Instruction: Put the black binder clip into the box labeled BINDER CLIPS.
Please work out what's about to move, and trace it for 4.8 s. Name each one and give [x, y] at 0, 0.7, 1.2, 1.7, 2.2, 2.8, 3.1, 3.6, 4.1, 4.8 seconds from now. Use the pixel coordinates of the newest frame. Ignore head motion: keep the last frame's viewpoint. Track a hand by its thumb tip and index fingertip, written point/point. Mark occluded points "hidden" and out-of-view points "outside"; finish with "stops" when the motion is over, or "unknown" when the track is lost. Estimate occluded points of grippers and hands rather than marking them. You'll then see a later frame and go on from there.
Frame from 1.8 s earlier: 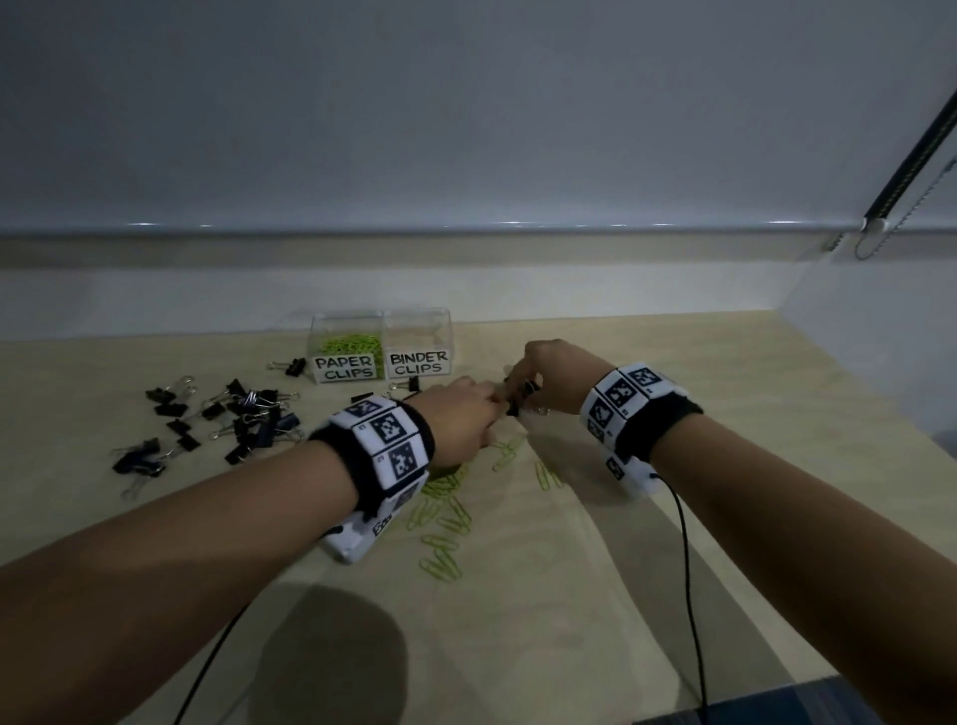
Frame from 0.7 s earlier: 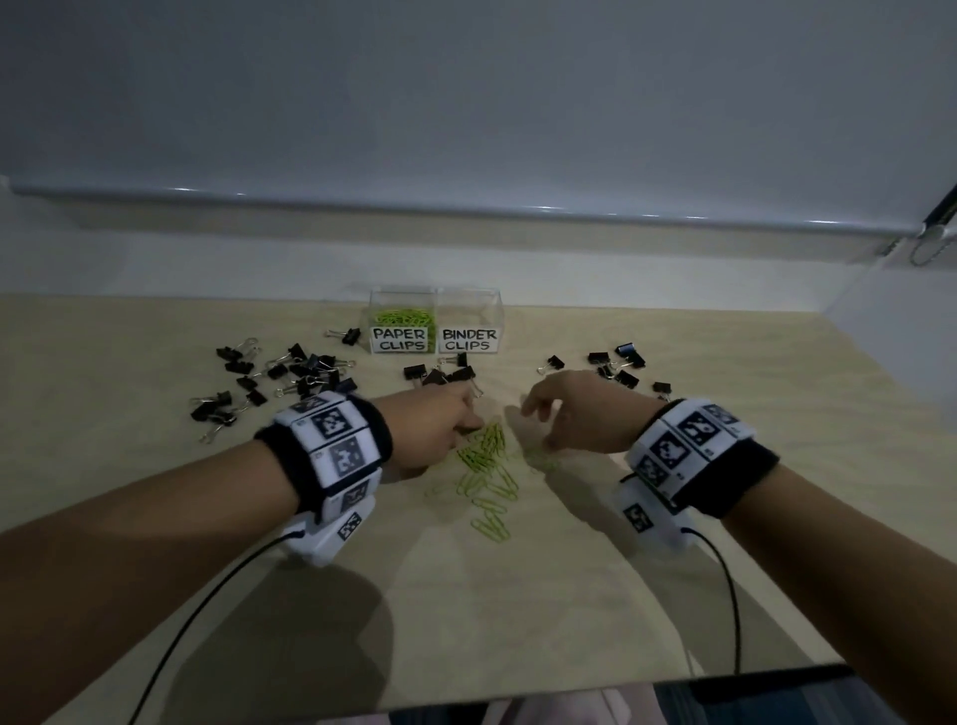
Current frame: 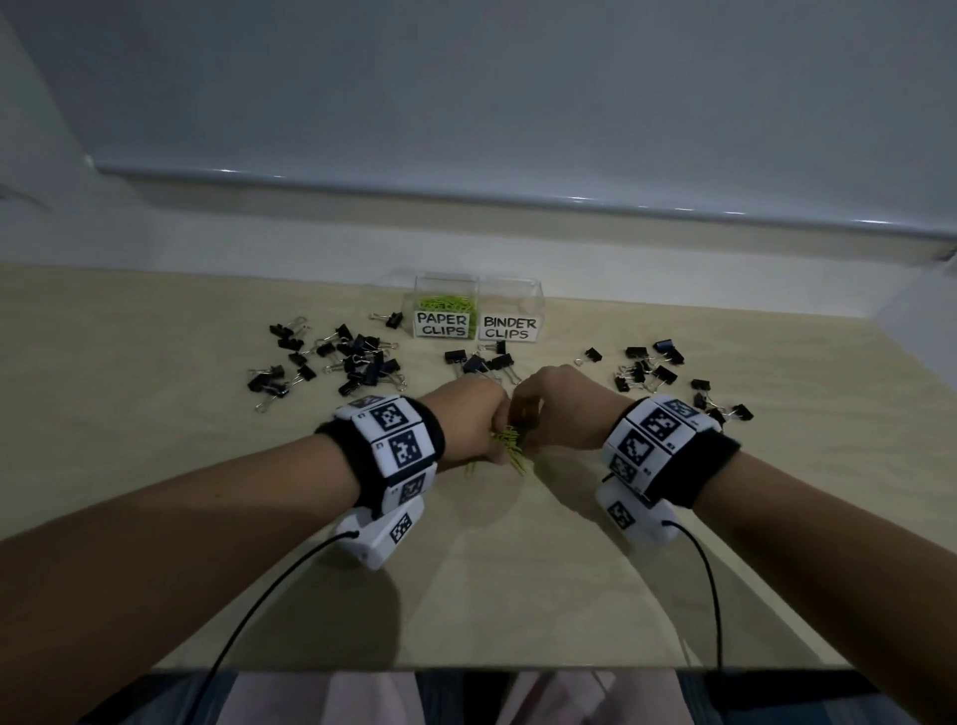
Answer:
bunch of green paper clips: [508, 444] [507, 439] [507, 439] [507, 439] [503, 430] [510, 420] [513, 423] [483, 400] [445, 296] hidden
left hand: [510, 457]/[500, 429] [472, 377]/[474, 381] [441, 266]/[444, 270] [466, 465]/[462, 408] [499, 451]/[492, 426] [521, 440]/[506, 403] [507, 419]/[501, 408] [481, 401]/[480, 395] [437, 283]/[437, 285] [462, 409]/[475, 406]
right hand: [524, 447]/[516, 423] [513, 320]/[515, 317] [475, 292]/[471, 281] [554, 453]/[547, 405] [517, 444]/[512, 420] [528, 438]/[528, 407] [544, 413]/[532, 415] [533, 390]/[526, 392] [472, 293]/[471, 279] [548, 402]/[541, 411]

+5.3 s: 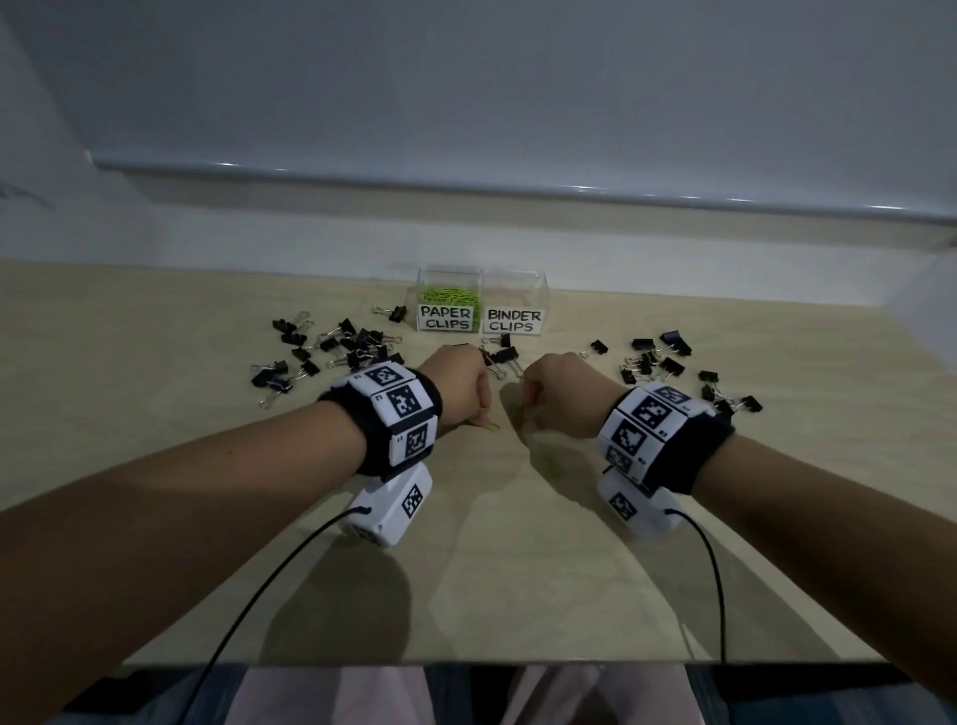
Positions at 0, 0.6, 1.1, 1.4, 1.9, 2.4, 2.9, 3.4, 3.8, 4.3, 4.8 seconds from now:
small bunch of green paper clips: [553, 466] [553, 466] [553, 466] [553, 466] [553, 466] [553, 466] [522, 398] [493, 333] [470, 282] hidden hidden
black binder clip: hidden hidden hidden hidden hidden hidden [457, 349] [457, 349] [457, 349] [465, 356] [473, 362]
black binder clip: hidden hidden hidden hidden hidden [504, 355] [504, 355] [504, 355] [504, 355] [504, 355] [523, 360]
left hand: [485, 418]/[485, 408] [487, 430]/[475, 411] [477, 403]/[479, 404] [437, 269]/[441, 279] [449, 350]/[448, 348] [455, 395]/[460, 400] [481, 440]/[468, 438] [473, 429]/[465, 433] [447, 268]/[446, 273] [466, 331]/[462, 330] [474, 380]/[472, 358]
right hand: [533, 411]/[533, 404] [555, 403]/[543, 408] [547, 383]/[534, 389] [471, 272]/[467, 270] [526, 391]/[507, 393] [555, 409]/[545, 415] [553, 459]/[565, 459] [561, 462]/[545, 470] [483, 278]/[475, 280] [518, 322]/[492, 328] [527, 370]/[524, 363]

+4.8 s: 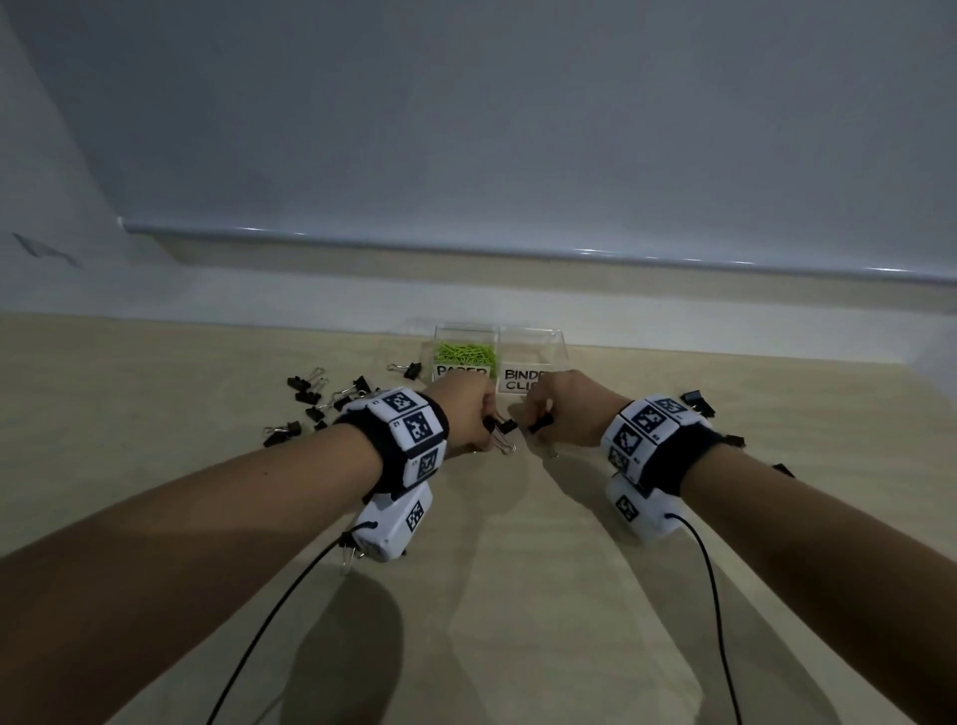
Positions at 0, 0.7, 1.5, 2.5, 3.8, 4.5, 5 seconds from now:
black binder clip: hidden hidden hidden hidden hidden [693, 414] [663, 434]
left hand: [491, 444]/[489, 421] [477, 439]/[472, 428] [512, 448]/[499, 429] [361, 564]/[368, 539] [534, 339]/[538, 343] [682, 458]/[680, 405] [631, 420]/[629, 414]
right hand: [546, 434]/[543, 426] [553, 434]/[547, 432] [522, 420]/[529, 421] [400, 527]/[376, 511] [626, 352]/[609, 330] [705, 430]/[682, 410] [672, 440]/[668, 425]

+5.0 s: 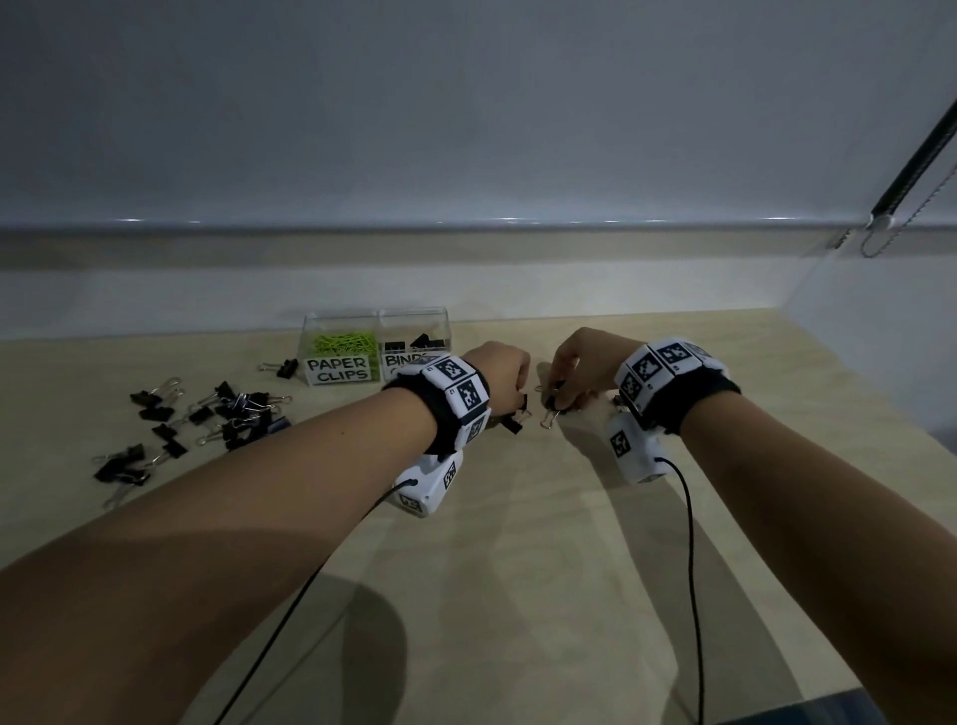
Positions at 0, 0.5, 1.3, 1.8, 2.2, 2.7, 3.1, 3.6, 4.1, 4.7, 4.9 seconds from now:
black binder clip: hidden hidden hidden [535, 415] [530, 409] [532, 384] [417, 320] hidden hidden hidden hidden
black binder clip: hidden hidden hidden [503, 430] [503, 430] [503, 430] [483, 438] [466, 428] hidden hidden hidden
black binder clip: hidden hidden hidden hidden hidden hidden hidden [624, 403] [505, 431] [458, 426] [460, 426]
black binder clip: hidden hidden hidden hidden hidden hidden hidden [632, 445] [522, 472] [455, 470] [455, 470]
left hand: [519, 394]/[518, 387] [487, 391]/[502, 393] [423, 330]/[421, 321] [491, 432]/[485, 418] [476, 415]/[477, 409] [456, 353]/[455, 341] [487, 449]/[490, 433] [492, 455]/[479, 424] [444, 462]/[438, 455] [417, 445]/[420, 423] [424, 462]/[415, 440]
right hand: [560, 409]/[556, 394] [559, 394]/[555, 391] [454, 321]/[441, 308] [558, 397]/[553, 397] [537, 419]/[519, 412] [534, 400]/[527, 391] [423, 319]/[414, 296] [632, 466]/[607, 396] [499, 468]/[497, 433] [453, 440]/[456, 416] [459, 440]/[454, 426]

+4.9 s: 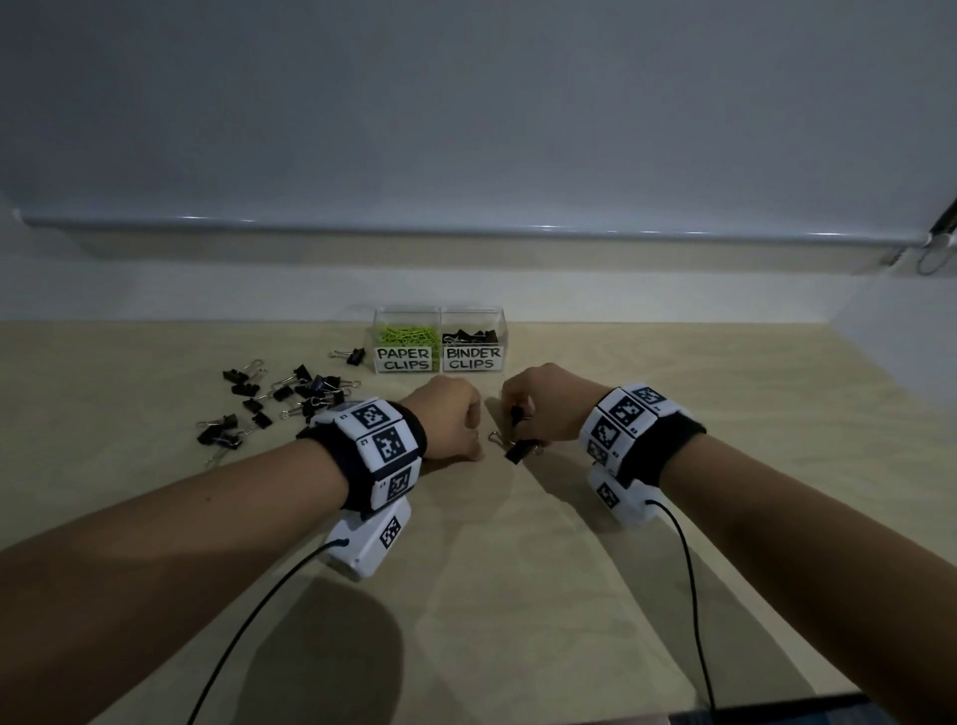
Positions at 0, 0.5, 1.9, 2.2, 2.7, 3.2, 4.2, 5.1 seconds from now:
black binder clip: [388, 503] [388, 503] [388, 503] [388, 503] [388, 503] [388, 503] [404, 490] [470, 352]
black binder clip: [516, 416] [510, 375] hidden hidden hidden hidden hidden hidden
black binder clip: [517, 451] [517, 451] hidden [504, 451] [488, 304] hidden hidden hidden
left hand: [483, 446]/[473, 426] [465, 396]/[465, 406] [436, 450]/[435, 449] [434, 460]/[429, 454] [472, 316]/[468, 305] [358, 441]/[360, 428] [343, 447]/[334, 426] [443, 313]/[438, 298]
right hand: [515, 428]/[509, 416] [517, 372]/[509, 373] [507, 452]/[513, 449] [505, 458]/[512, 456] [483, 310]/[489, 298] [490, 434]/[482, 423] [404, 505]/[390, 516] [472, 357]/[464, 361]

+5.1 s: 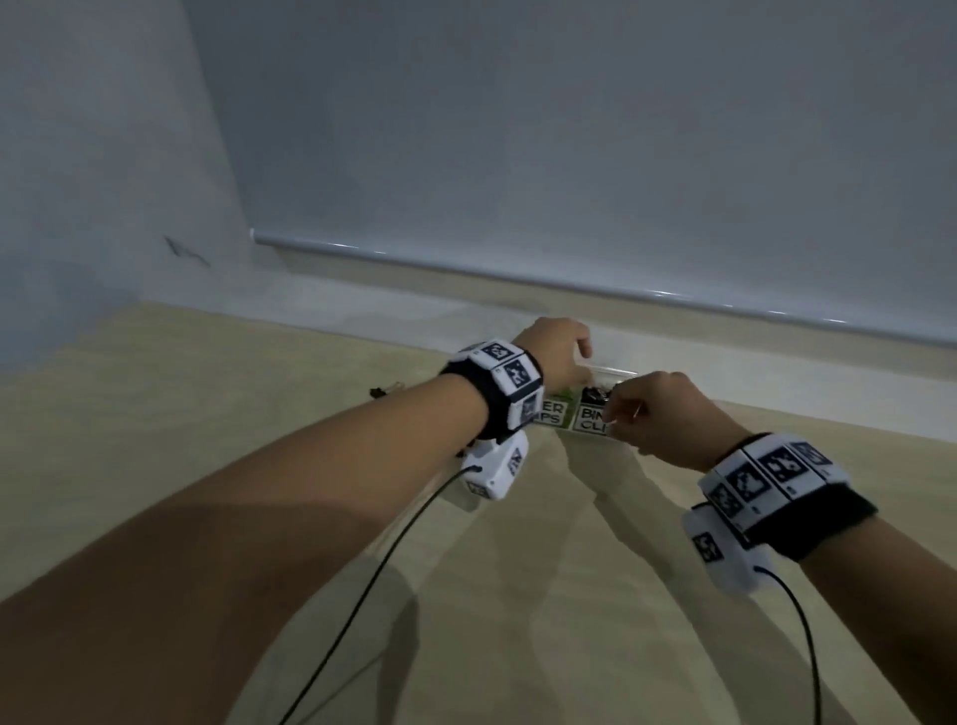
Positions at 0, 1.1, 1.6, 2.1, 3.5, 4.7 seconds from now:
black binder clip: hidden [488, 451] [621, 368] hidden hidden hidden
black binder clip: hidden hidden hidden hidden [409, 415] [614, 384]
left hand: [593, 374]/[587, 357] [399, 451]/[393, 448] [615, 350]/[609, 352] [555, 340]/[552, 352] [409, 421]/[409, 407] [621, 377]/[612, 367]
right hand: [618, 425]/[609, 427] [492, 456]/[488, 448] [624, 356]/[633, 361] [655, 350]/[643, 349] [457, 418]/[448, 417] [645, 394]/[635, 364]

